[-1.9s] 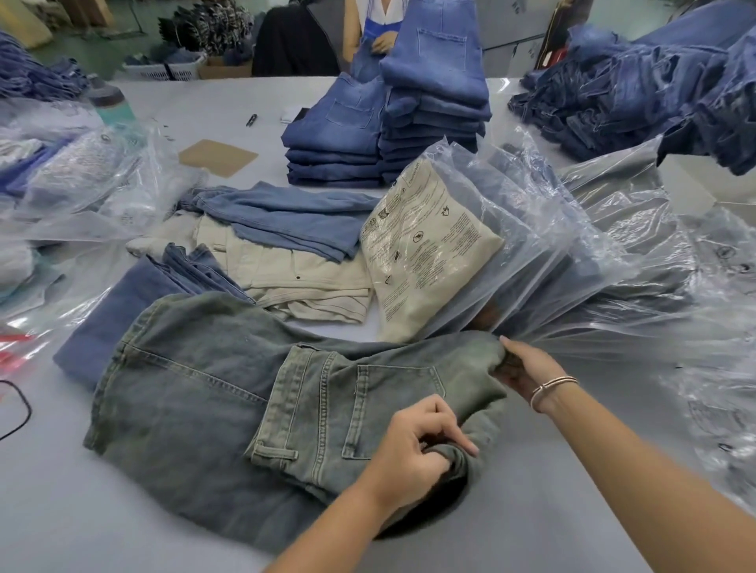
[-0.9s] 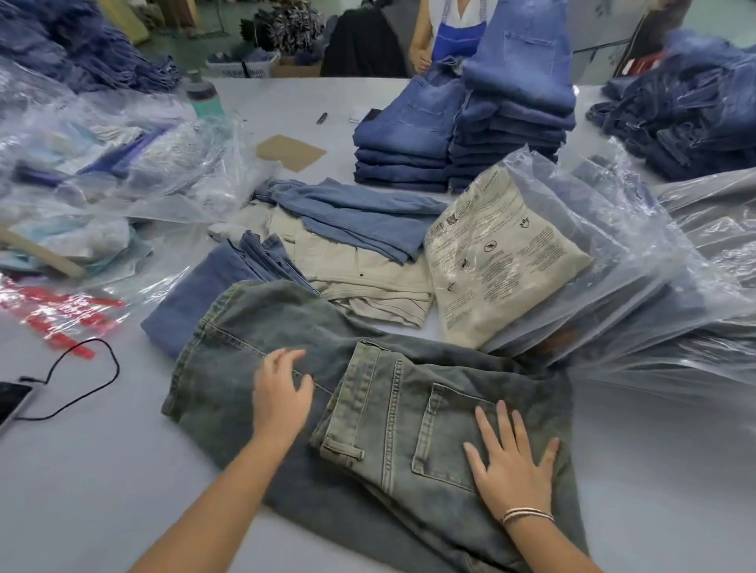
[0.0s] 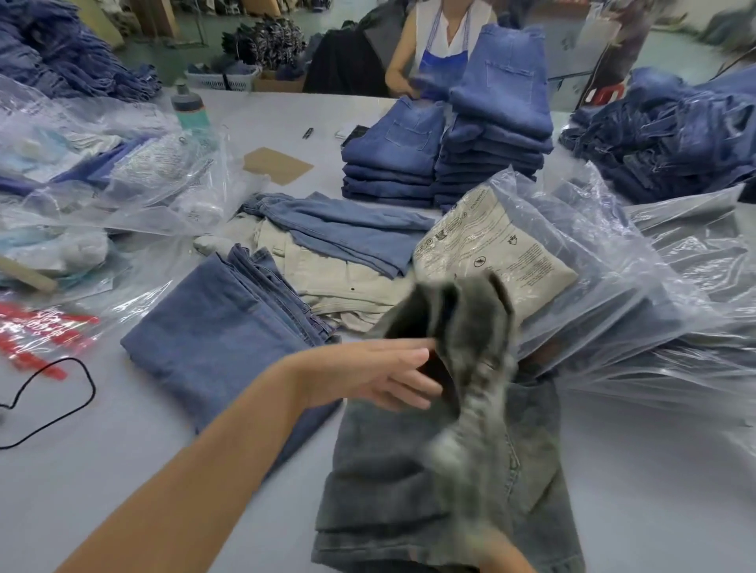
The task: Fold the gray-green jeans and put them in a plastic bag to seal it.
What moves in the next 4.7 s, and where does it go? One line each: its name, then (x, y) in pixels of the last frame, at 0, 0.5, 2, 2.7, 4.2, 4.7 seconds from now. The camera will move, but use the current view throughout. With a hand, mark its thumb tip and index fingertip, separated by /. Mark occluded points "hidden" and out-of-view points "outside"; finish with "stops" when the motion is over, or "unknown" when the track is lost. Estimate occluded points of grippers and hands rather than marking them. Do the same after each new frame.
gray-green jeans: (449, 443) (421, 457) (417, 440) (422, 440) (415, 441) (415, 441)
left hand: (431, 357)/(444, 353) (367, 434)/(350, 389) (415, 394)/(408, 391) (441, 400)/(418, 347) (501, 472)/(487, 420) (575, 495)/(559, 476)
right hand: (426, 450)/(408, 478) (455, 440)/(498, 412) (472, 399)/(485, 412) (451, 465)/(455, 471) (544, 495)/(528, 468) (754, 527)/outside

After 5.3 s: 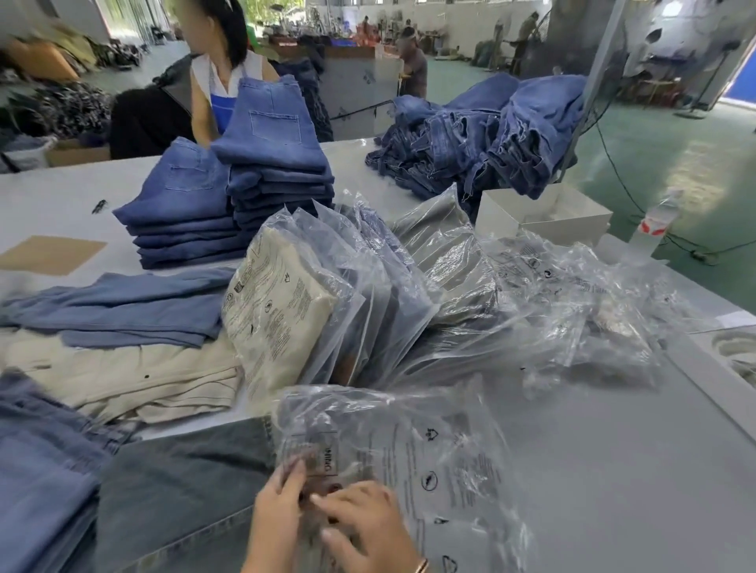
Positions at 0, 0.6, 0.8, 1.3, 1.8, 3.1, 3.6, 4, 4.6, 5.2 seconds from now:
gray-green jeans: (230, 508) (230, 508) (230, 508) (230, 508) (256, 521) hidden (296, 488) (288, 454) (263, 540) (277, 500)
clear printed plastic bag: (402, 479) outside (119, 571) outside outside hidden outside outside outside outside
left hand: (304, 467)/(311, 461) (266, 532)/(275, 519) (311, 532)/(313, 514) (286, 559)/(272, 571) (53, 556)/(68, 549) unknown
right hand: (323, 536)/(308, 507) (319, 531)/(320, 527) (322, 541)/(323, 514) (304, 523)/(296, 519) (298, 521)/(348, 466) unknown

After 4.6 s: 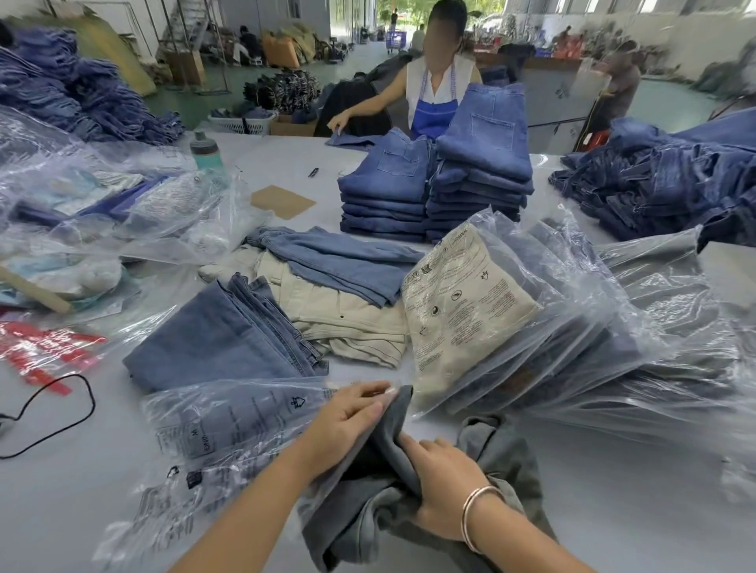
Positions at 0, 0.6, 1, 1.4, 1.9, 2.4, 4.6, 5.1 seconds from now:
gray-green jeans: (425, 490) (444, 463) (438, 467) (428, 452) (419, 438) (398, 434) hidden hidden
clear printed plastic bag: (236, 455) (266, 444) (276, 445) (351, 367) (364, 386) (352, 396) (362, 409) (363, 415)
left hand: (379, 405)/(397, 387) (362, 425)/(383, 390) (395, 377)/(391, 357) (503, 473)/(504, 420) (350, 424)/(323, 450) (363, 436)/(364, 461) (454, 466)/(466, 440) (462, 495)/(472, 470)
right hand: (397, 500)/(391, 430) (402, 456)/(420, 405) (388, 462)/(396, 412) unknown

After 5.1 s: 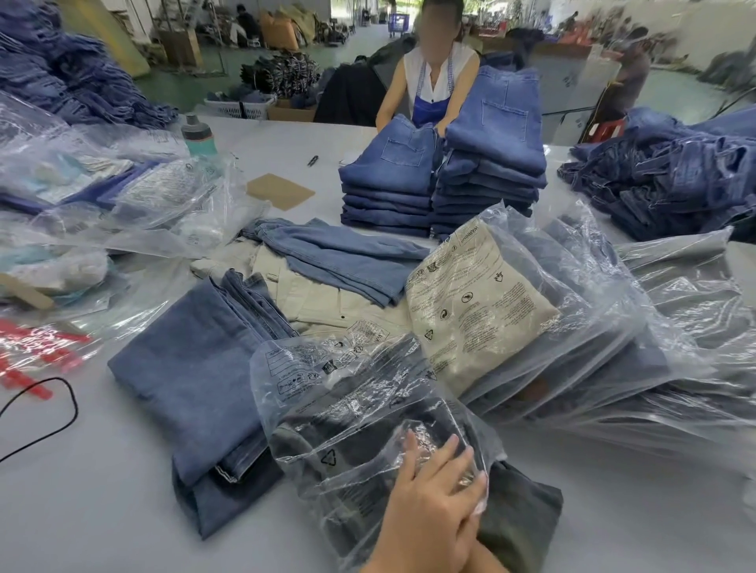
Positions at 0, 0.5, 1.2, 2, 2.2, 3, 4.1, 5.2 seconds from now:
gray-green jeans: hidden (403, 464) (406, 449) (366, 350) (358, 339) (357, 333) (347, 341) (371, 421)
clear printed plastic bag: (366, 431) (373, 440) (375, 384) (366, 369) (359, 365) (357, 339) (353, 335) (374, 421)
left hand: (475, 524)/(485, 495) (389, 507)/(384, 470) (335, 408)/(351, 420) (266, 328)/(281, 330) (255, 290)/(263, 292) (248, 318)/(265, 302) (230, 358)/(254, 334) (454, 525)/(444, 522)

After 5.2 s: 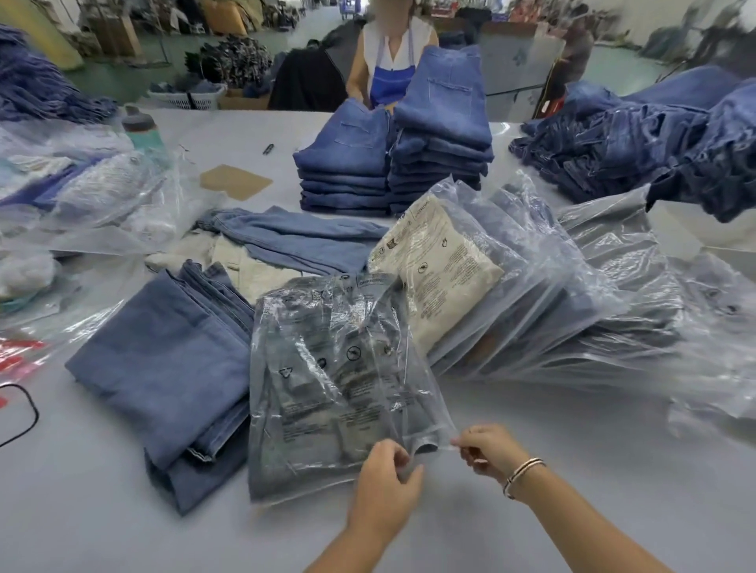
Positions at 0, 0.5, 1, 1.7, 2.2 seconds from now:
gray-green jeans: (337, 388) (339, 387) (346, 391) (345, 395) (335, 342)
clear printed plastic bag: (340, 388) (342, 389) (350, 394) (347, 397) (333, 346)
left hand: (418, 469)/(407, 466) (475, 459)/(478, 461) (400, 474)/(403, 478) (259, 500)/(256, 490) (280, 373)/(311, 376)
right hand: (446, 448)/(465, 456) (460, 447)/(476, 459) (475, 433)/(486, 445) (420, 448)/(406, 470) (351, 334)/(347, 327)

